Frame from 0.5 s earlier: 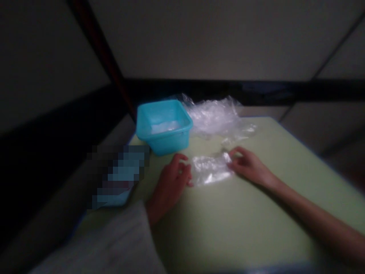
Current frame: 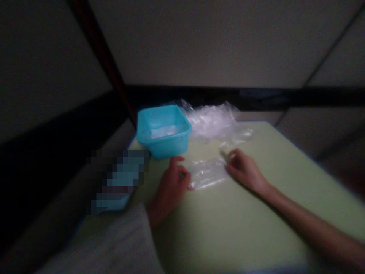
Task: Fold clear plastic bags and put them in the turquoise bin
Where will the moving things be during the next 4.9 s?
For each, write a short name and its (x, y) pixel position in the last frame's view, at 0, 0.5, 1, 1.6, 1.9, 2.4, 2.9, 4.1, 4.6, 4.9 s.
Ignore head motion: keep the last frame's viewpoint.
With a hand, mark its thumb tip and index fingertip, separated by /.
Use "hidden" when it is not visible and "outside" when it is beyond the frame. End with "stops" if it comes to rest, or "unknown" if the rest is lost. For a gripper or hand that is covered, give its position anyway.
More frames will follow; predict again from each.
clear plastic bag: (208, 174) (206, 174) (202, 167) (214, 173) (209, 175) (207, 174) (209, 174) (210, 182) stops
left hand: (189, 174)/(186, 163) (190, 174)/(187, 163) (223, 194)/(223, 171) (226, 189)/(209, 165) (214, 189)/(202, 166) (207, 189)/(199, 167) (203, 190)/(199, 165) (202, 191)/(202, 169) (207, 203)/(205, 175) (207, 203)/(205, 174)
right hand: (228, 166)/(228, 159) (215, 187)/(213, 160) (216, 183)/(212, 162) (215, 184)/(213, 162) (214, 184)/(214, 161) (215, 184)/(213, 161) (225, 166)/(219, 154) (229, 193)/(227, 196) (228, 196)/(231, 200) (229, 199)/(232, 206)

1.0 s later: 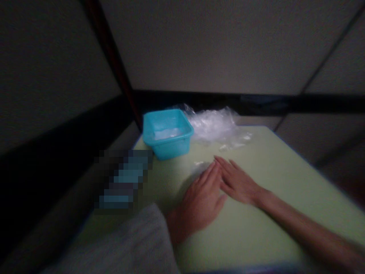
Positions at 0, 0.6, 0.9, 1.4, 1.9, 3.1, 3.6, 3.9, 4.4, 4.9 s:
clear plastic bag: (202, 168) (214, 175) (209, 176) (207, 175) (209, 174) (210, 182) (209, 184) (209, 183) (211, 183) (212, 180)
left hand: (223, 194)/(223, 172) (225, 190)/(209, 167) (214, 189)/(203, 167) (207, 190)/(199, 168) (203, 190)/(200, 166) (203, 191)/(203, 170) (207, 203)/(206, 175) (207, 203)/(205, 175) (204, 195)/(209, 188) (204, 195)/(208, 193)
right hand: (216, 184)/(213, 164) (215, 185)/(214, 164) (214, 185)/(214, 163) (215, 184)/(214, 163) (225, 168)/(219, 156) (228, 193)/(226, 195) (227, 196)/(230, 200) (228, 198)/(231, 205) (228, 201)/(226, 204) (230, 196)/(223, 192)

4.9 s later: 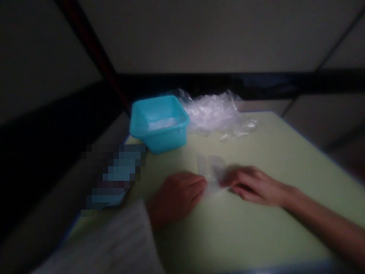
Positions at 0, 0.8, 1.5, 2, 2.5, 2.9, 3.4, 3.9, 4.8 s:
clear plastic bag: (212, 174) (211, 166) (204, 165) (206, 164) (208, 170) (209, 171) (213, 168) (210, 165) (210, 165)
left hand: (203, 191)/(208, 188) (201, 173)/(199, 181) (200, 169)/(199, 161) (199, 170)/(203, 157) (215, 187)/(208, 161) (214, 187)/(208, 163) (212, 190)/(214, 163) (212, 195)/(216, 168) unknown
right hand: (232, 192)/(225, 187) (219, 166)/(225, 172) (210, 191)/(207, 161) (210, 193)/(206, 159) (209, 195)/(205, 161) (209, 197)/(204, 161) (217, 191)/(210, 158) (215, 191)/(210, 159) (222, 175)/(221, 175)

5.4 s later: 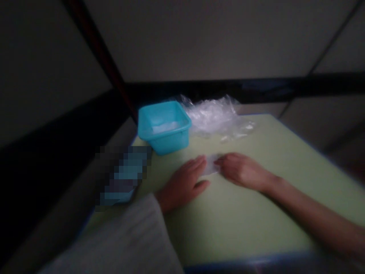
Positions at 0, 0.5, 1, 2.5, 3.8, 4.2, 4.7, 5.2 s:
clear plastic bag: (210, 164) (214, 164) (215, 166) (214, 166) (215, 169) (215, 169) (234, 151) (224, 121)
turquoise plastic bin: (165, 126) (165, 126) (165, 126) (165, 126) (165, 126) (165, 125) (171, 123) (202, 141)
left hand: (207, 182)/(209, 162) (205, 164)/(204, 173) (206, 167)/(205, 160) (207, 170)/(204, 150) (173, 142)/(173, 129) (174, 140)/(172, 135) (172, 155)/(176, 156) (194, 182)/(200, 179)
right hand: (223, 173)/(221, 174) (224, 158)/(225, 152) (220, 163)/(216, 158) (219, 166)/(214, 153) (221, 166)/(217, 157) (222, 167)/(218, 159) (239, 150)/(238, 139) (233, 117)/(219, 93)

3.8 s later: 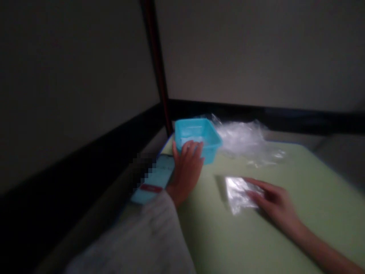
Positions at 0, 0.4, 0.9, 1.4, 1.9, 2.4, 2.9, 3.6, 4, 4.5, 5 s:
clear plastic bag: (242, 194) (243, 198) (267, 184) (261, 158) (233, 160) (226, 173) (227, 180) (227, 175) (228, 173) (225, 173) (194, 140)
turquoise plastic bin: (197, 141) (197, 140) (208, 140) (237, 163) (241, 170) (243, 171) (244, 172) (245, 173) (246, 175) (241, 170) (211, 145)
left hand: (201, 157)/(204, 144) (202, 155)/(201, 150) (204, 170)/(207, 171) (225, 204)/(230, 202) (222, 211)/(233, 210) (226, 215)/(233, 213) (229, 214)/(234, 211) (229, 213)/(235, 211) (230, 217)/(236, 212) (226, 210)/(233, 206) (212, 169)/(212, 168)
right hand: (248, 192)/(244, 181) (249, 194)/(245, 183) (272, 180)/(271, 167) (279, 147)/(264, 122) (245, 147)/(235, 139) (230, 169)/(220, 160) (232, 175)/(225, 168) (232, 189)/(229, 192) (227, 195)/(214, 187) (239, 176)/(231, 169) (272, 148)/(270, 149)

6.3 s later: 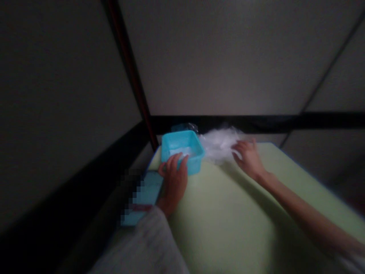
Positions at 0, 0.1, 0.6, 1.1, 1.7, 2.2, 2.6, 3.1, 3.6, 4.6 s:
clear plastic bag: (227, 146) (226, 151) (219, 182) (219, 190) (229, 198) (232, 209) (241, 223) (244, 226) (246, 231) (243, 227)
left hand: (185, 166)/(188, 158) (188, 170)/(192, 161) (217, 201)/(220, 192) (195, 185)/(201, 184) (208, 187)/(205, 194) (202, 185)/(199, 200) (213, 204)/(217, 207) (225, 234)/(227, 203) (227, 237)/(227, 208) (209, 203)/(208, 185)
right hand: (234, 153)/(230, 151) (236, 163)/(231, 166) (231, 200)/(232, 205) (236, 196)/(236, 197) (241, 182)/(237, 170) (249, 181)/(245, 170) (239, 191)/(232, 191) (229, 198)/(225, 177) (234, 185)/(226, 172) (228, 189)/(227, 171)

